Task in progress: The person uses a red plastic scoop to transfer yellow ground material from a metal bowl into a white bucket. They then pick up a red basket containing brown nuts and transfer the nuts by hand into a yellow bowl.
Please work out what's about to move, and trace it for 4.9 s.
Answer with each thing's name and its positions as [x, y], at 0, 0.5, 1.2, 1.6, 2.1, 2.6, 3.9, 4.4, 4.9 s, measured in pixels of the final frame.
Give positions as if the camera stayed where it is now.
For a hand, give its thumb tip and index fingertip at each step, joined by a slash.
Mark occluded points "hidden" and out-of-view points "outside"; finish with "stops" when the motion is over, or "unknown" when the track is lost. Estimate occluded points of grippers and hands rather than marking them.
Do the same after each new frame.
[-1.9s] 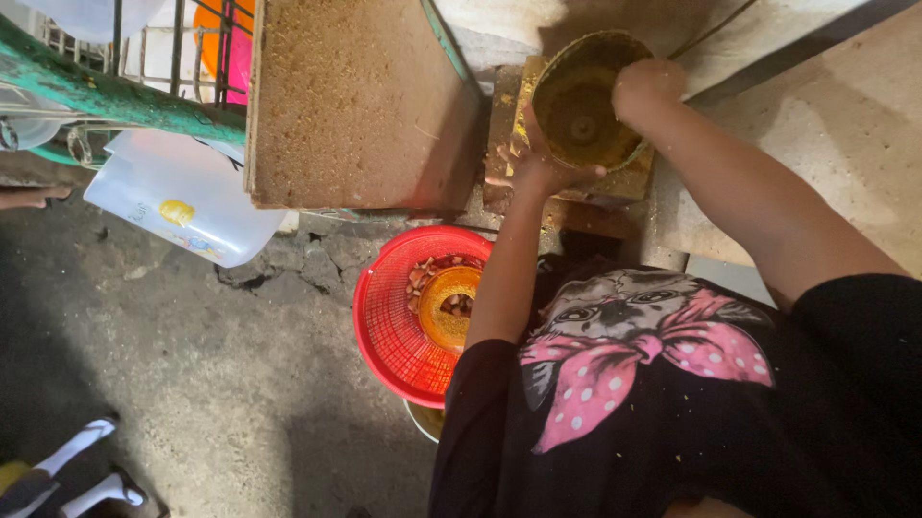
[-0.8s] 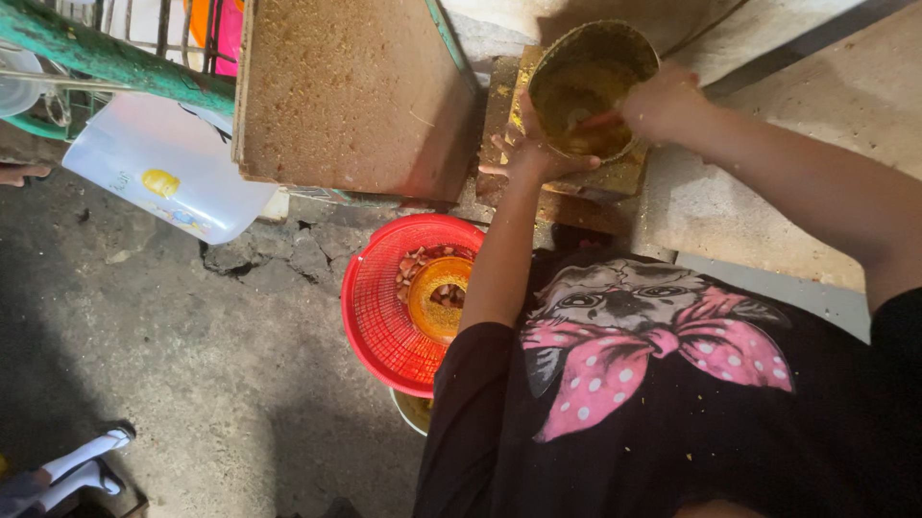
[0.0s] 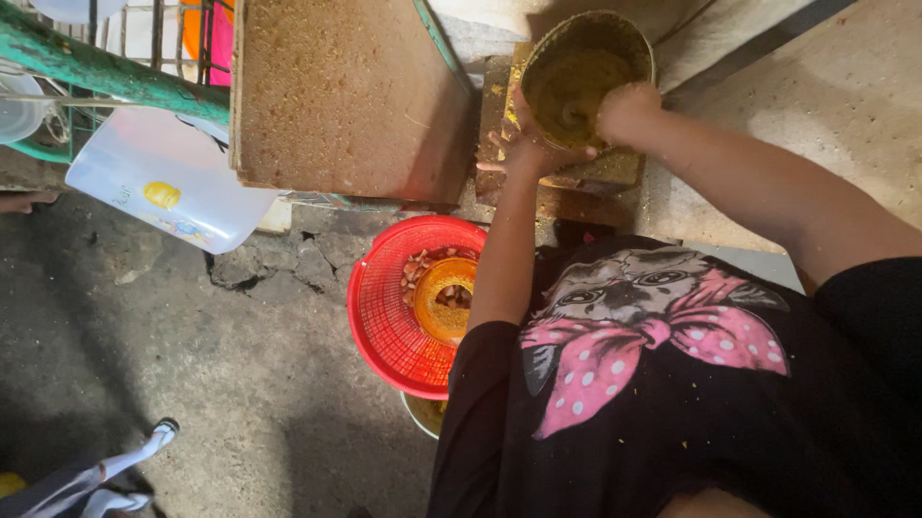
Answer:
red plastic scoop: hidden hidden [605, 114] [606, 50] [570, 85] [564, 104] [584, 143] [604, 56] [568, 109]
right hand: [615, 125]/[616, 125] [591, 156]/[591, 146] [625, 115]/[644, 115] [625, 87]/[627, 78] [596, 88]/[596, 90] [598, 94]/[600, 89] [604, 132]/[622, 140] [619, 87]/[624, 84] [592, 105]/[591, 106]

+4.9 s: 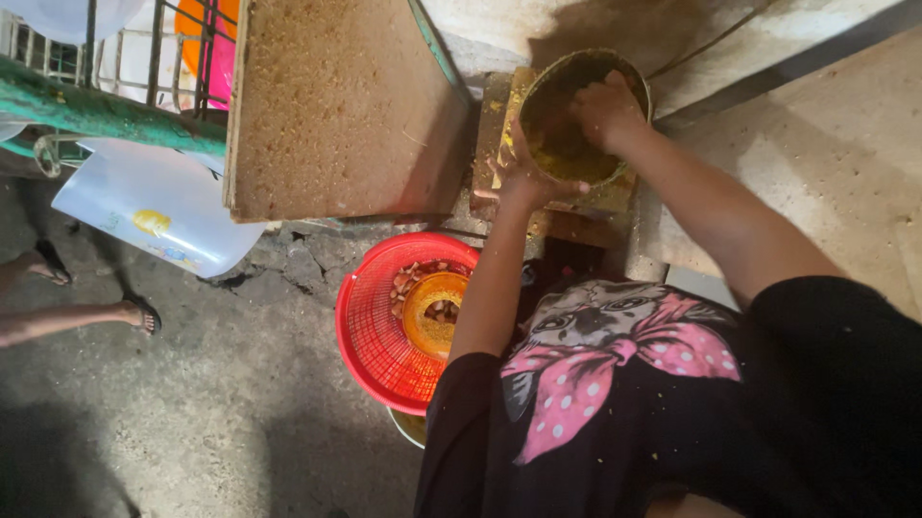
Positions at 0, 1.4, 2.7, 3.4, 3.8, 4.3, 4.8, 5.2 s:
red plastic scoop: [565, 124] [584, 131] [609, 116] [605, 94] [570, 137] [578, 139] [587, 140] [594, 142]
left hand: [590, 190]/[509, 112] [591, 190]/[515, 119] [591, 190]/[515, 120] [592, 205]/[512, 133] [595, 206]/[520, 131] [599, 204]/[526, 128] [597, 202]/[526, 128] [590, 206]/[521, 135]
right hand: [589, 121]/[588, 122] [630, 137]/[641, 139] [640, 139]/[646, 140] [613, 107]/[621, 102] [590, 153]/[584, 139] [649, 128]/[654, 113] [600, 180]/[610, 179] [623, 151]/[639, 155]

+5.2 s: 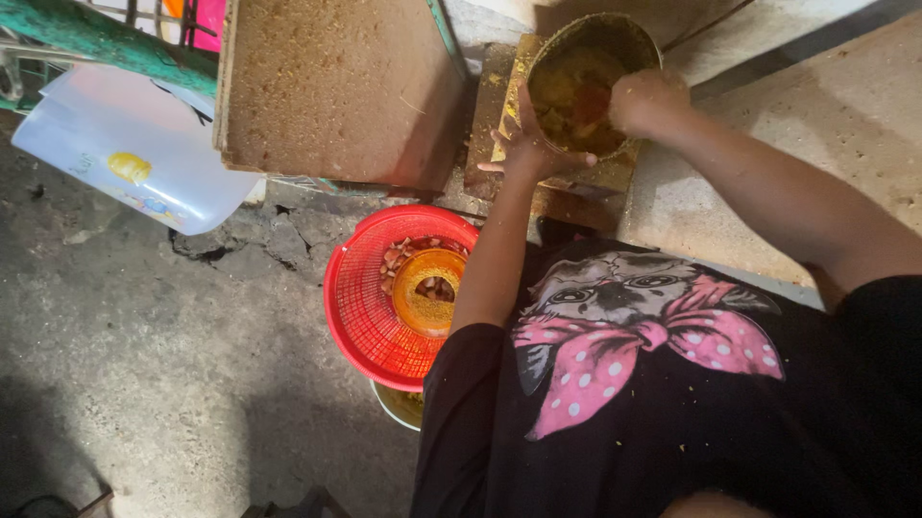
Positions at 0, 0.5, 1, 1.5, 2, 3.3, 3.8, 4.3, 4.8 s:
red plastic scoop: [591, 102] [593, 75] [576, 127] hidden hidden [575, 111] [616, 62] hidden hidden
right hand: [620, 111]/[635, 117] [617, 69]/[623, 73] [613, 117]/[616, 113] [628, 115]/[631, 110] [596, 139]/[611, 142] [599, 112]/[587, 99] [642, 85]/[643, 67] [622, 133]/[615, 134] [587, 155]/[594, 141]

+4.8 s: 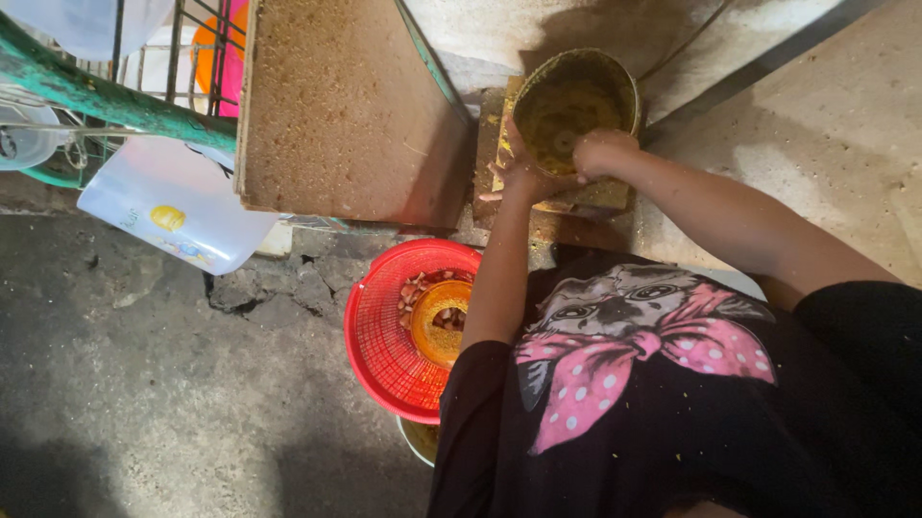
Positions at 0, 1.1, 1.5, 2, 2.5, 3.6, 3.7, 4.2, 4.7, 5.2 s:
red plastic scoop: hidden [559, 143] [580, 86] [622, 100] [768, 152] [556, 102] [561, 110] [552, 161] [548, 155] [542, 148]
left hand: [583, 183]/[505, 118] [582, 191]/[504, 123] [583, 180]/[497, 128] [546, 194]/[560, 205] [527, 193]/[554, 204] [402, 255]/[431, 252] [394, 264]/[429, 256] [398, 264]/[427, 256] [414, 253]/[416, 252] [413, 247]/[415, 247]
right hand: [580, 180]/[587, 167] [578, 147]/[569, 138] [637, 88]/[616, 82] [672, 126]/[657, 104] [772, 206]/[774, 182] [584, 130]/[583, 127] [581, 132]/[582, 127] [556, 166]/[562, 157] [546, 175]/[559, 162] [538, 176]/[558, 143]

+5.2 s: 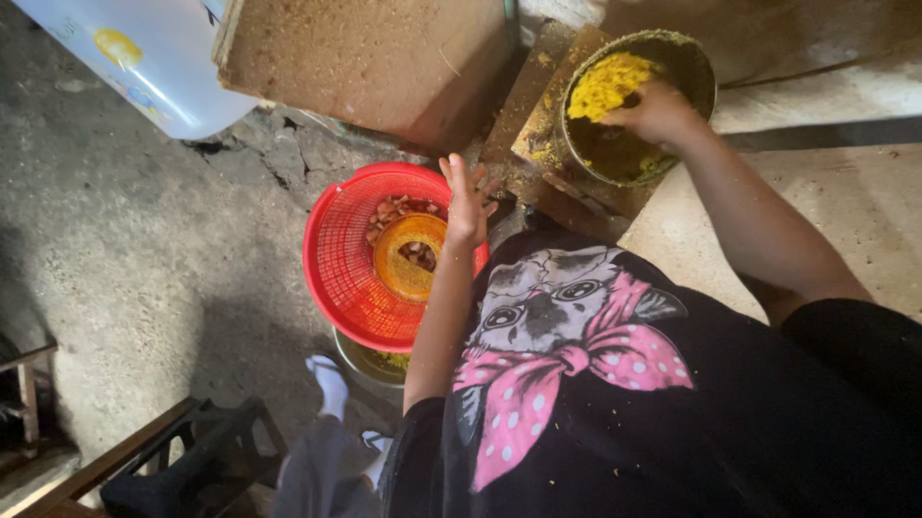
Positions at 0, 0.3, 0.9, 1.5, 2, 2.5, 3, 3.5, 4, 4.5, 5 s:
red plastic scoop: [619, 92] [646, 95] [664, 83] [463, 164] [305, 306] [290, 290] [541, 116] [617, 147] [664, 145] [661, 153] [590, 165]
left hand: [450, 164]/[442, 163] [448, 164]/[446, 160] [436, 173]/[450, 167] [365, 258]/[409, 232] [354, 435]/[378, 403] [352, 425]/[379, 399] [314, 308]/[344, 284] [550, 239]/[472, 166] [583, 246]/[518, 149] stops
right hand: [605, 123]/[635, 92] [644, 124]/[660, 112] [663, 119]/[676, 108] [480, 192]/[466, 170] [330, 314]/[315, 285] [313, 286]/[283, 279] [542, 132]/[538, 125] [657, 153]/[639, 140] [616, 180]/[621, 178] [596, 202]/[606, 194] [599, 190]/[602, 184]

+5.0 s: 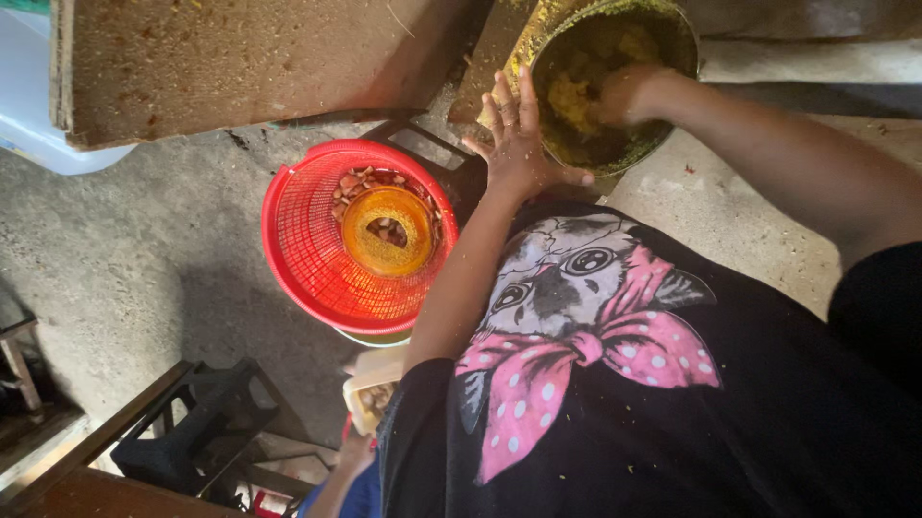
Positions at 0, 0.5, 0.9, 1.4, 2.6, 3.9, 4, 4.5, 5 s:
red plastic scoop: [588, 92] [589, 88] [589, 85] [590, 81] [362, 218] [423, 181] [543, 156] hidden hidden
left hand: [590, 186]/[521, 66] [584, 193]/[514, 72] [585, 179]/[506, 71] [586, 168]/[501, 71] [381, 288]/[338, 317] [393, 251]/[338, 265] [418, 234]/[352, 240] [612, 228]/[511, 164] [688, 188]/[602, 100]
right hand: [599, 121]/[600, 114] [565, 139]/[567, 126] [577, 127]/[576, 124] [597, 132]/[609, 74] [407, 242]/[380, 195] [461, 194]/[446, 188] [540, 155]/[530, 153] [762, 57]/[760, 53] [712, 45]/[714, 43]

